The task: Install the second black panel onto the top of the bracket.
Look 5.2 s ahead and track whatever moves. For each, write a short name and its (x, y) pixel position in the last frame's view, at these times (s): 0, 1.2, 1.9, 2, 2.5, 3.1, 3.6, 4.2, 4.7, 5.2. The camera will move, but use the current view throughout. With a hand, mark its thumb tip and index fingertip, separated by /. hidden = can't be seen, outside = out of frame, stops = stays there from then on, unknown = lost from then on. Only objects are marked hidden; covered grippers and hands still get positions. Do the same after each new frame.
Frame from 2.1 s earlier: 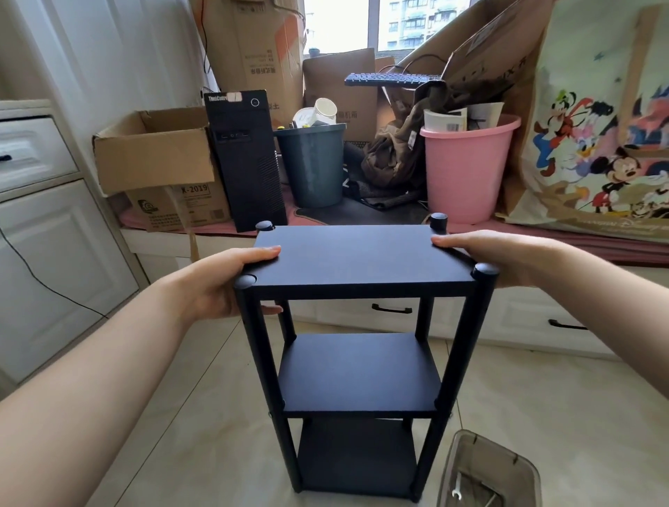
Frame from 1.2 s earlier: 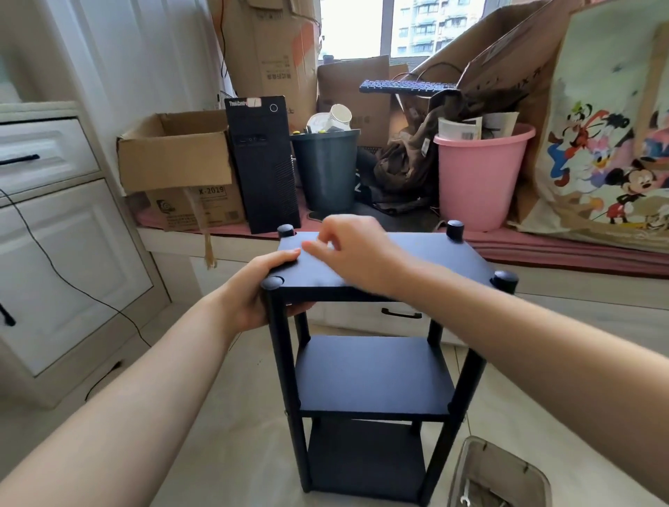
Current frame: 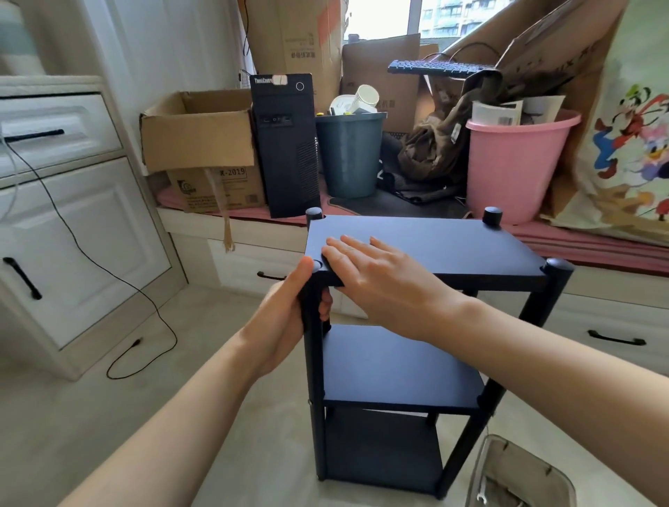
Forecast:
black shelf panel: (429, 247) (434, 246) (436, 247) (437, 247) (438, 244) (441, 242) (440, 246) (441, 251) (441, 257) (443, 260)
black four-post shelf frame: (392, 369) (399, 370) (404, 374) (404, 375) (408, 374) (412, 374) (413, 376) (413, 379) stops
left hand: (311, 252)/(340, 279) (322, 237)/(334, 249) (327, 241)/(341, 254) (328, 239)/(339, 252) (328, 239)/(342, 251) (333, 228)/(353, 249) (347, 278)/(367, 289) (346, 282)/(369, 293) (331, 268)/(347, 276) (343, 271)/(361, 284)
right hand: (359, 276)/(327, 241) (357, 280)/(334, 245) (368, 286)/(341, 251) (368, 284)/(339, 245) (365, 282)/(339, 245) (375, 277)/(345, 240) (379, 287)/(354, 255) (396, 301)/(360, 269) (393, 305)/(356, 271) (393, 305)/(357, 274)

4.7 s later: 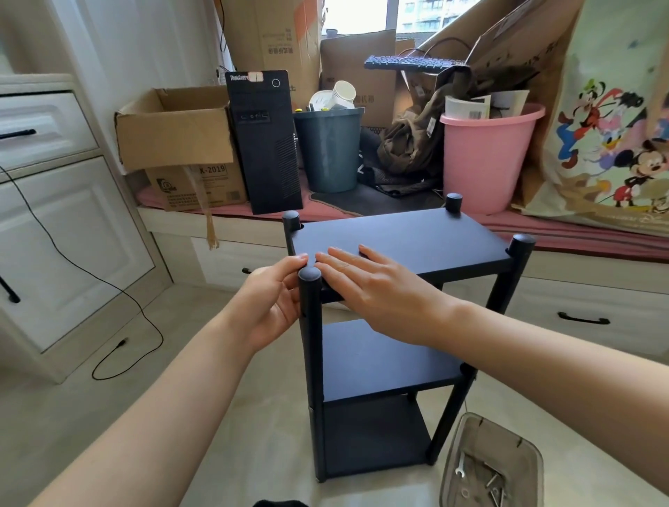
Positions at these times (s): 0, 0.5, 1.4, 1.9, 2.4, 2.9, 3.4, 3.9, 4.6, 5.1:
black shelf panel: (406, 245) (406, 247) (388, 259) (396, 250) (381, 266) (373, 280) (370, 283) (362, 290) (364, 283) (361, 282)
black four-post shelf frame: (385, 362) (384, 363) (384, 357) (410, 368) (431, 379) (434, 380) (430, 384) (411, 399) (413, 394) (417, 400)
left hand: (304, 258)/(320, 266) (314, 261)/(330, 272) (289, 266)/(298, 270) (465, 288)/(458, 257) (444, 288)/(457, 267) (424, 314)/(444, 286) (423, 316)/(450, 287) (432, 344)/(444, 295) (430, 320)/(465, 277) (434, 320)/(464, 274)
right hand: (362, 290)/(327, 260) (362, 291)/(328, 263) (424, 296)/(419, 251) (512, 251)/(502, 227) (518, 255)/(515, 256) (511, 261)/(509, 266) (525, 223)/(501, 263) (463, 218)/(448, 282) (466, 215)/(456, 275) (461, 257)/(456, 298)

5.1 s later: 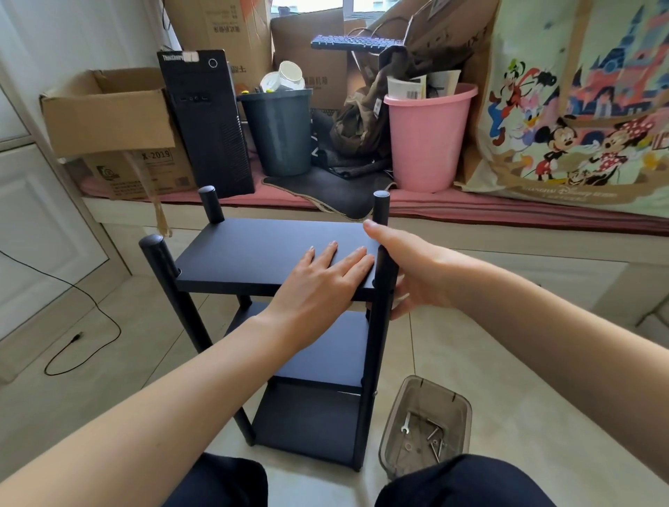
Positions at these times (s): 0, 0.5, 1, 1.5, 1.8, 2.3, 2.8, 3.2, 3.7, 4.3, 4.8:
black shelf panel: (277, 254) (278, 254) (278, 256) (274, 258) (273, 254) (283, 252) (287, 247) (288, 245) (282, 248) (282, 249) (284, 239)
black four-post shelf frame: (324, 355) (322, 358) (320, 361) (316, 359) (317, 357) (289, 343) (290, 339) (290, 339) (283, 335) stops
left hand: (348, 286)/(371, 242) (344, 283)/(370, 240) (335, 283)/(370, 243) (333, 287)/(367, 249) (336, 282)/(370, 241) (184, 203)/(183, 194) (199, 243)/(198, 257) (200, 240)/(201, 257) (206, 237)/(212, 252) stops
right hand: (361, 225)/(362, 264) (368, 239)/(370, 263) (367, 255)/(366, 277) (369, 253)/(366, 266) (375, 252)/(365, 261) (378, 245)/(376, 254) (378, 237)/(385, 243) (380, 233)/(386, 240) (380, 186)/(387, 201) (338, 250)/(332, 259) (341, 243)/(335, 245)

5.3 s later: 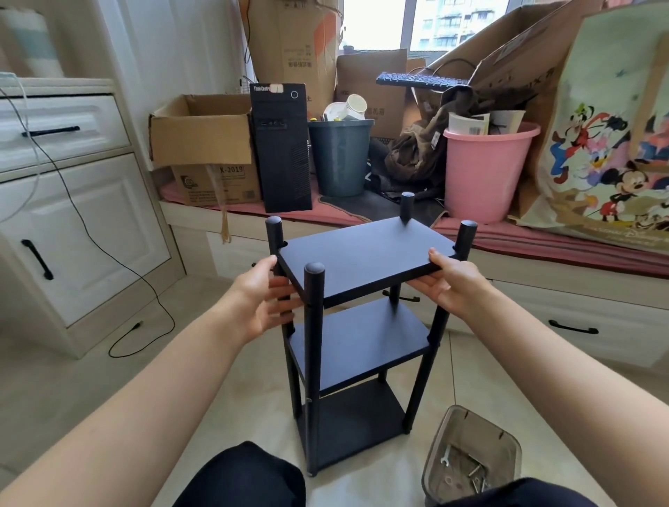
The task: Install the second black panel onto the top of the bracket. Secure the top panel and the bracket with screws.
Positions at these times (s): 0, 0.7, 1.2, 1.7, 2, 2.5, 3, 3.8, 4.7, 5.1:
black shelf panel: (363, 255) (353, 253) (348, 250) (346, 249) (346, 242) (368, 247) (374, 258) (387, 270) stops
black four-post shelf frame: (360, 341) (351, 335) (354, 336) (356, 333) (366, 324) (386, 346) (398, 349) (415, 348) (413, 344) (414, 340)
translucent plastic hardware box: (473, 456) (473, 456) (473, 456) (473, 456) (473, 456) (473, 456) (473, 456) (440, 447) (417, 455) (417, 455)
left hand: (277, 256)/(294, 283) (289, 249)/(280, 252) (322, 271)/(322, 282) (321, 269)/(324, 280) (350, 270)/(357, 279) (385, 274)/(390, 275) (382, 278)/(396, 285) (397, 285)/(424, 297) (397, 287)/(417, 292) (397, 287)/(417, 292)
right hand: (426, 253)/(418, 259) (414, 245)/(408, 251) (370, 270)/(368, 268) (373, 264)/(370, 263) (381, 245)/(376, 251) (438, 278)/(434, 282) (473, 407)/(467, 410) (398, 457)/(409, 444) (415, 465)/(406, 459) (414, 463)/(405, 457)

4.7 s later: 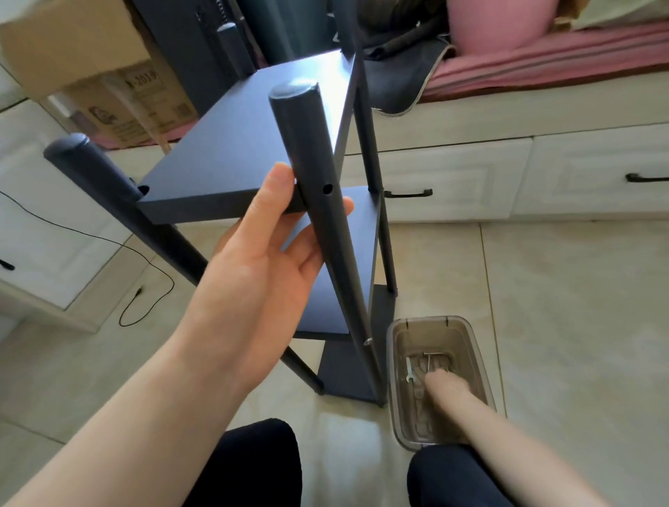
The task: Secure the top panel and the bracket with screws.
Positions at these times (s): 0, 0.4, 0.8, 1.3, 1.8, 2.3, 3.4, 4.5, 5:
black shelf panel: (240, 141) (243, 137) (241, 136) (246, 132) (233, 125) (223, 114) (217, 118) (213, 123) (192, 120)
black four-post shelf frame: (340, 282) (337, 275) (338, 271) (334, 266) (319, 310) (300, 316) (281, 314) (275, 319) (256, 324)
silver screw: hidden hidden hidden hidden (420, 337) (371, 207) (339, 202) (320, 201) (314, 197)
left hand: (283, 175)/(329, 175) (281, 174)/(327, 174) (285, 176)/(327, 177) (282, 178)/(327, 177) (291, 176)/(329, 171) (287, 172)/(321, 166) (279, 194)/(323, 180) (280, 202)/(317, 179) (272, 192)/(303, 170)
right hand: (442, 388)/(432, 381) (440, 385)/(431, 378) (441, 372)/(432, 359) (428, 366)/(422, 355) (419, 338)/(422, 335) (382, 220)/(382, 223) (364, 221)/(352, 203) (332, 216)/(322, 197) (322, 213)/(322, 204)

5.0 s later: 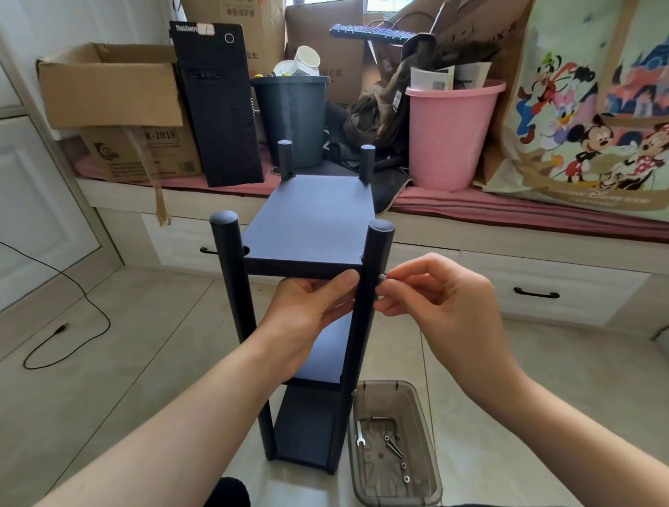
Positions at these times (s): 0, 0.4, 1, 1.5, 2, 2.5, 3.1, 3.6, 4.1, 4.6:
black four-post shelf frame: (327, 351) (326, 354) (328, 355) (326, 356) (324, 357) (325, 357) (323, 357) (325, 356) (314, 339) (302, 336)
left hand: (355, 269)/(372, 260) (355, 270)/(366, 260) (354, 270)/(368, 262) (354, 271)/(369, 262) (353, 270)/(366, 262) (352, 271)/(365, 263) (353, 269)/(366, 261) (354, 271)/(359, 261) (306, 251)/(300, 294) (209, 187)/(246, 222)
right hand: (383, 286)/(389, 282) (382, 283)/(387, 282) (382, 279)/(386, 287) (382, 288)/(387, 285) (382, 283)/(384, 283) (381, 286)/(385, 285) (382, 275)/(384, 289) (376, 273)/(388, 253) (373, 273)/(364, 236) (373, 273)/(355, 243)

